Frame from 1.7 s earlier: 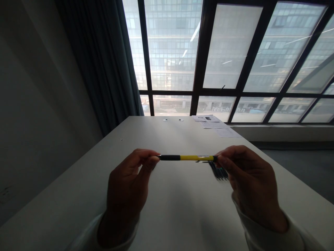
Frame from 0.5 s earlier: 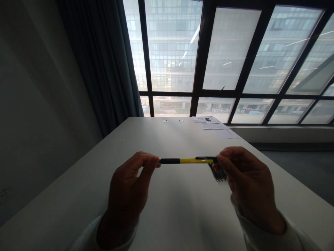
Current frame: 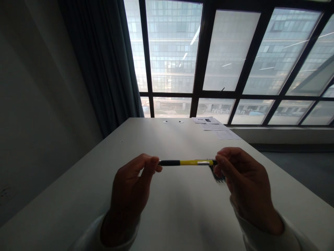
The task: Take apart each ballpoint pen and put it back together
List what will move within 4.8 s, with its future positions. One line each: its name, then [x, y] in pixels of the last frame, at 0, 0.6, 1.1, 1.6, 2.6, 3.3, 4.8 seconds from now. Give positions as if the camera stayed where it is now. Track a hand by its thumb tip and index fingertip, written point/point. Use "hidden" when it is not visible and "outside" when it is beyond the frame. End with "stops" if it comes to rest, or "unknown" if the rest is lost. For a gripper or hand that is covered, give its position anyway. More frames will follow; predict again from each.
yellow and black pen barrel: [188, 162] [188, 160] [168, 174] [182, 182] [189, 179] [188, 180] [180, 183]
metal cone pen tip: [159, 163] [159, 149] [159, 138] [203, 169] hidden hidden [207, 165]
left hand: [156, 156]/[160, 169] [162, 158]/[163, 162] [168, 161]/[173, 165] [192, 185]/[193, 178] [193, 179]/[187, 195] [192, 178]/[184, 195] [190, 175]/[178, 193]
right hand: [217, 159]/[219, 154] [216, 158]/[217, 155] [188, 187]/[191, 189] [204, 168]/[202, 169] [198, 176]/[199, 179] [196, 178]/[197, 176] [207, 170]/[206, 163]

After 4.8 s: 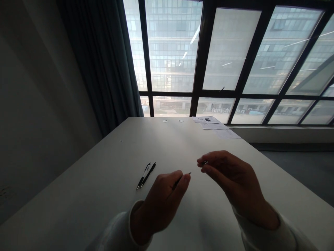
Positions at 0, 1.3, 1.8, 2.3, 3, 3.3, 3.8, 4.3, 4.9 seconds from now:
yellow and black pen barrel: [177, 181] hidden hidden [194, 193] [190, 191] stops
thin ink refill: [189, 174] hidden [212, 187] [213, 183] [209, 177] stops
metal cone pen tip: [205, 163] hidden [208, 193] stops
small pen spring: hidden hidden hidden hidden [228, 163] hidden hidden hidden [211, 194]
left hand: [188, 174]/[175, 191] [203, 186]/[194, 206] [206, 188]/[199, 209] [203, 190]/[205, 193] [202, 186]/[202, 196] [200, 186]/[200, 195] [202, 186]/[202, 194] stops
right hand: [205, 169]/[204, 162] [209, 194]/[203, 185] [219, 185]/[219, 184] [226, 173]/[225, 173] [228, 166]/[231, 162] [212, 190]/[211, 192] [213, 191]/[210, 191] [215, 197]/[210, 194] [213, 195]/[210, 188]

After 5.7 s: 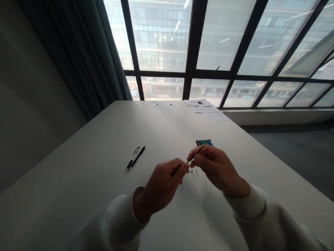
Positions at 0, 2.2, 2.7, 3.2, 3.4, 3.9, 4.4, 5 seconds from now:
yellow and black pen barrel: [174, 173] [167, 183] [173, 186] stops
thin ink refill: [196, 154] hidden [188, 177] [188, 177] [189, 177] [186, 178] [188, 183] [187, 181]
left hand: [186, 165]/[187, 174] [175, 160]/[172, 168] [176, 169]/[174, 168] [176, 167]/[174, 167] [172, 163]/[171, 165] [175, 210]/[172, 185] [172, 210]/[174, 181] [173, 210]/[175, 182]

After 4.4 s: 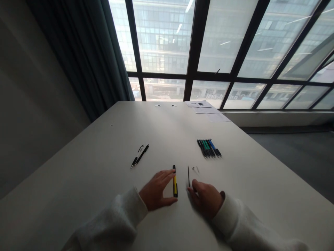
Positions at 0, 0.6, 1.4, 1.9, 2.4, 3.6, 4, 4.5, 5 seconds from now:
yellow and black pen barrel: [175, 182] [176, 181] [176, 181] [175, 181] [161, 155] [181, 181] [181, 179] [180, 178] [177, 176]
thin ink refill: [189, 177] [188, 176] [187, 176] [186, 175] [180, 184] [206, 139] [192, 157] [188, 156] [185, 155]
left hand: [175, 201]/[177, 176] [176, 201]/[177, 176] [173, 183]/[176, 174] [178, 174]/[174, 176] [162, 149]/[164, 149] [184, 180]/[186, 178] [185, 176]/[187, 175] [184, 175]/[185, 173] [181, 174]/[181, 172]
right hand: [190, 188]/[193, 192] [189, 181]/[191, 185] [191, 181]/[193, 186] [186, 182]/[190, 184] [188, 190]/[185, 192] [200, 149]/[203, 153] [193, 160]/[191, 154] [190, 159]/[193, 160] [194, 153]/[194, 147]

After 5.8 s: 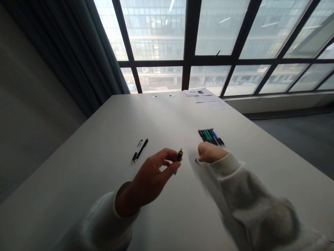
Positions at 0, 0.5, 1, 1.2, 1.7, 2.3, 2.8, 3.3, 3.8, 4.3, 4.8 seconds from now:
yellow and black pen barrel: [178, 160] [177, 163] [177, 163] [177, 163] [176, 162] [177, 165] [174, 166] [174, 163] [172, 161] [168, 159] [166, 155]
metal cone pen tip: [196, 160] [196, 160] [196, 160] hidden hidden hidden [187, 146] [185, 144] [184, 149] stops
small pen spring: [190, 154] [181, 148] [182, 148] [182, 148] [181, 148] [182, 148] hidden hidden hidden hidden hidden
left hand: [180, 163]/[179, 160] [180, 164]/[179, 163] [180, 164]/[180, 162] [180, 163]/[179, 161] [179, 162]/[179, 161] [179, 162]/[181, 161] [175, 162]/[180, 161] [175, 159]/[180, 158] [175, 162]/[176, 161] [172, 159]/[174, 152] [170, 157]/[174, 153]
right hand: [198, 158]/[199, 156] [186, 149]/[185, 145] [186, 151]/[184, 148] [184, 154]/[180, 151] [185, 154]/[181, 148] [195, 160]/[193, 161] [189, 147]/[186, 144] [187, 147]/[181, 143] [186, 151]/[181, 150] [185, 155]/[183, 152] [182, 154]/[183, 155]

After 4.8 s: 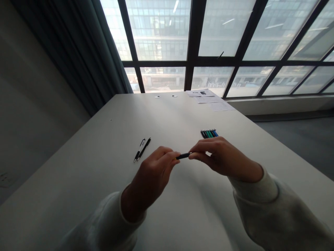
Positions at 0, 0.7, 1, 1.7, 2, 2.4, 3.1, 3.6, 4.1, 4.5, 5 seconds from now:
yellow and black pen barrel: [174, 159] [171, 155] [172, 154] [172, 154] [173, 155] [157, 141] [163, 161] [164, 163] [163, 162] [164, 153] [162, 152]
metal cone pen tip: [190, 153] [187, 151] [188, 153] [190, 153] [186, 160] [180, 170] [166, 196] [163, 196] [164, 193] hidden hidden
left hand: [177, 161]/[182, 157] [170, 157]/[175, 153] [171, 157]/[175, 153] [171, 157]/[175, 152] [169, 157]/[175, 156] [160, 145]/[127, 114] [164, 155]/[161, 133] [166, 156]/[164, 130] [165, 155]/[162, 132] [162, 145]/[159, 137] [158, 145]/[156, 139]
right hand: [190, 158]/[191, 159] [187, 155]/[189, 156] [188, 151]/[189, 162] [187, 159]/[191, 159] [185, 156]/[196, 170] [181, 158]/[185, 167] [161, 193]/[178, 193] [158, 195]/[169, 193] [159, 188]/[164, 187] [162, 163]/[166, 164] [168, 166]/[171, 170]

